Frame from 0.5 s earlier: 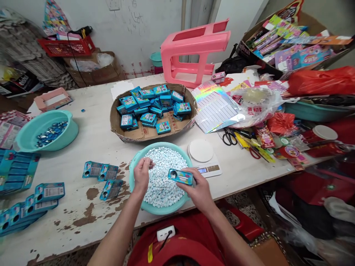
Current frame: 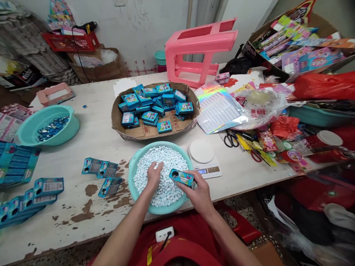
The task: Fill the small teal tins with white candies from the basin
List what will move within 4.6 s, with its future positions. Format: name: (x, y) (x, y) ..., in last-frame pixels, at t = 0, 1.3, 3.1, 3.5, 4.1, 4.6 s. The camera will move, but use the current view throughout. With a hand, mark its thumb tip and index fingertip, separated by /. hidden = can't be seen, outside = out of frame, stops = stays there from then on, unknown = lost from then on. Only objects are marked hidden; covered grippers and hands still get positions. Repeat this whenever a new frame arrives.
small teal tin: (181, 178) (173, 177) (208, 153) stops
small teal tin: (164, 126) (164, 126) (168, 124) (170, 141) (177, 187) (190, 193)
left hand: (164, 163)/(162, 167) (159, 153)/(161, 159) (170, 122)/(164, 123) unknown
right hand: (179, 183)/(183, 174) (170, 182)/(172, 172) (209, 152)/(212, 147) (216, 149)/(223, 141) (176, 198)/(181, 181) (189, 193)/(193, 184)

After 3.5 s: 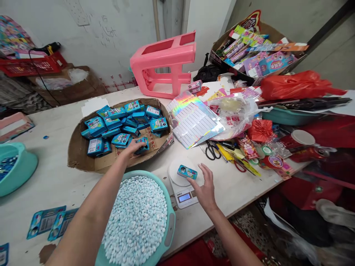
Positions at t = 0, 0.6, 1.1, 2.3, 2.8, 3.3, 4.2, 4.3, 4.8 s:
small teal tin: (138, 175) (136, 259) (156, 262) (129, 246) (130, 245) (133, 245) (149, 231) (146, 231) (137, 239)
right hand: (190, 177)/(197, 165) outside/(142, 246) (152, 265)/(161, 242) (126, 250)/(129, 235) (125, 250)/(128, 235) (127, 250)/(132, 232) (145, 241)/(151, 223) (143, 240)/(149, 224) (134, 246)/(135, 231)

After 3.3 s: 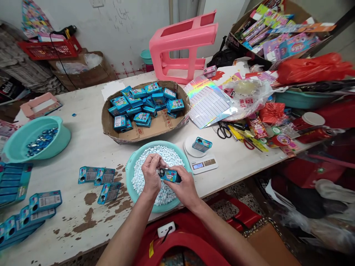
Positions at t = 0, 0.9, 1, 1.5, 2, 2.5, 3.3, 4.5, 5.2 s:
small teal tin: (202, 145) (202, 145) (202, 145) (202, 145) (202, 145) (202, 145) (202, 145) (179, 156) (178, 157)
small teal tin: (170, 176) (179, 170) (177, 171) (171, 174) (171, 172) (169, 173) (202, 174) (233, 164) (233, 164)
left hand: (159, 155)/(162, 159) (166, 162)/(165, 165) (162, 158)/(162, 163) (155, 153)/(158, 161) (154, 151)/(157, 158) (157, 151)/(158, 158) (175, 165)/(170, 166) (155, 139)/(159, 149) (161, 150)/(159, 152)
right hand: (165, 179)/(168, 169) (177, 175)/(181, 166) (175, 176)/(178, 167) (169, 179)/(169, 170) (166, 178)/(168, 169) (167, 177)/(168, 168) (204, 176)/(209, 168) (180, 159)/(182, 150) (180, 161)/(182, 152)

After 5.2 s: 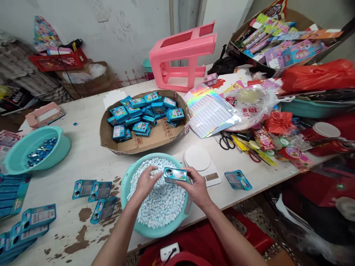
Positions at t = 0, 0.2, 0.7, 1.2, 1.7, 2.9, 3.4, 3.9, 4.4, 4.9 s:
small teal tin: (176, 175) (189, 169) (204, 156) stops
small teal tin: (141, 128) (141, 128) (142, 127) (159, 142) (184, 199) (162, 191) (160, 192) (161, 194) (164, 190) (162, 190)
left hand: (157, 169)/(155, 170) (150, 159)/(148, 156) (147, 130)/(140, 125) (162, 149)/(155, 142) (161, 173)/(158, 167) (142, 172)/(144, 178) (142, 171)/(144, 179) (143, 173)/(147, 182) (150, 173)/(153, 174) (153, 170)/(156, 173)
right hand: (177, 182)/(180, 171) (191, 173)/(194, 164) (205, 158)/(209, 152) (185, 172)/(197, 157) (176, 205)/(183, 195) (155, 197)/(158, 187) (154, 197)/(157, 186) (153, 198)/(157, 187) (156, 196)/(161, 184) (157, 196)/(160, 184)

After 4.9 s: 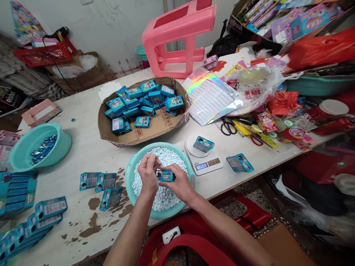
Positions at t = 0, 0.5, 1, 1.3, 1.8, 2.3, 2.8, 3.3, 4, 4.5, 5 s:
small teal tin: (204, 144) (204, 144) (204, 144) (204, 144) (204, 144) (204, 144) (204, 144) (204, 144) (208, 143) (210, 142) (201, 137)
small teal tin: (165, 176) (177, 173) (176, 171) (170, 172) (163, 176) (165, 176) (167, 175) (211, 198) (239, 195) (240, 193) (235, 187)
left hand: (155, 156)/(158, 160) (169, 156)/(167, 153) (163, 165)/(161, 168) (147, 163)/(150, 165) (146, 160)/(146, 162) (145, 157)/(150, 165) (150, 153)/(154, 162) (160, 168)/(158, 171) (201, 140)/(205, 140) (202, 134)/(208, 133) (198, 143)/(197, 135)
right hand: (160, 182)/(162, 171) (172, 180)/(176, 167) (172, 176)/(176, 166) (166, 177)/(169, 168) (159, 182)/(161, 172) (159, 183)/(163, 172) (160, 181)/(164, 171) (207, 207)/(212, 192) (235, 198)/(237, 189) (238, 195)/(240, 187) (233, 191)/(235, 182)

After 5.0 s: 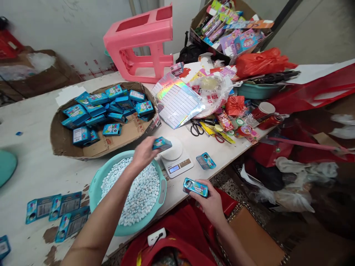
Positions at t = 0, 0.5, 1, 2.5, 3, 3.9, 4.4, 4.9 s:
small teal tin: (162, 145) (62, 184) (70, 183) stops
small teal tin: (196, 188) (176, 155) (173, 151) (142, 176) (143, 176) (172, 149) stops
left hand: (162, 150)/(161, 142) (71, 184)/(55, 190) (95, 178)/(90, 175) (117, 158)/(120, 167) (112, 157)/(118, 163) (133, 173)/(135, 173) (137, 180)/(138, 177) (134, 184)/(135, 185)
right hand: (192, 192)/(196, 184) (173, 158)/(178, 152) (187, 155)/(188, 149) (138, 183)/(139, 171) (139, 183)/(141, 171) (190, 160)/(192, 156) (185, 160)/(187, 157) (172, 151)/(177, 143)

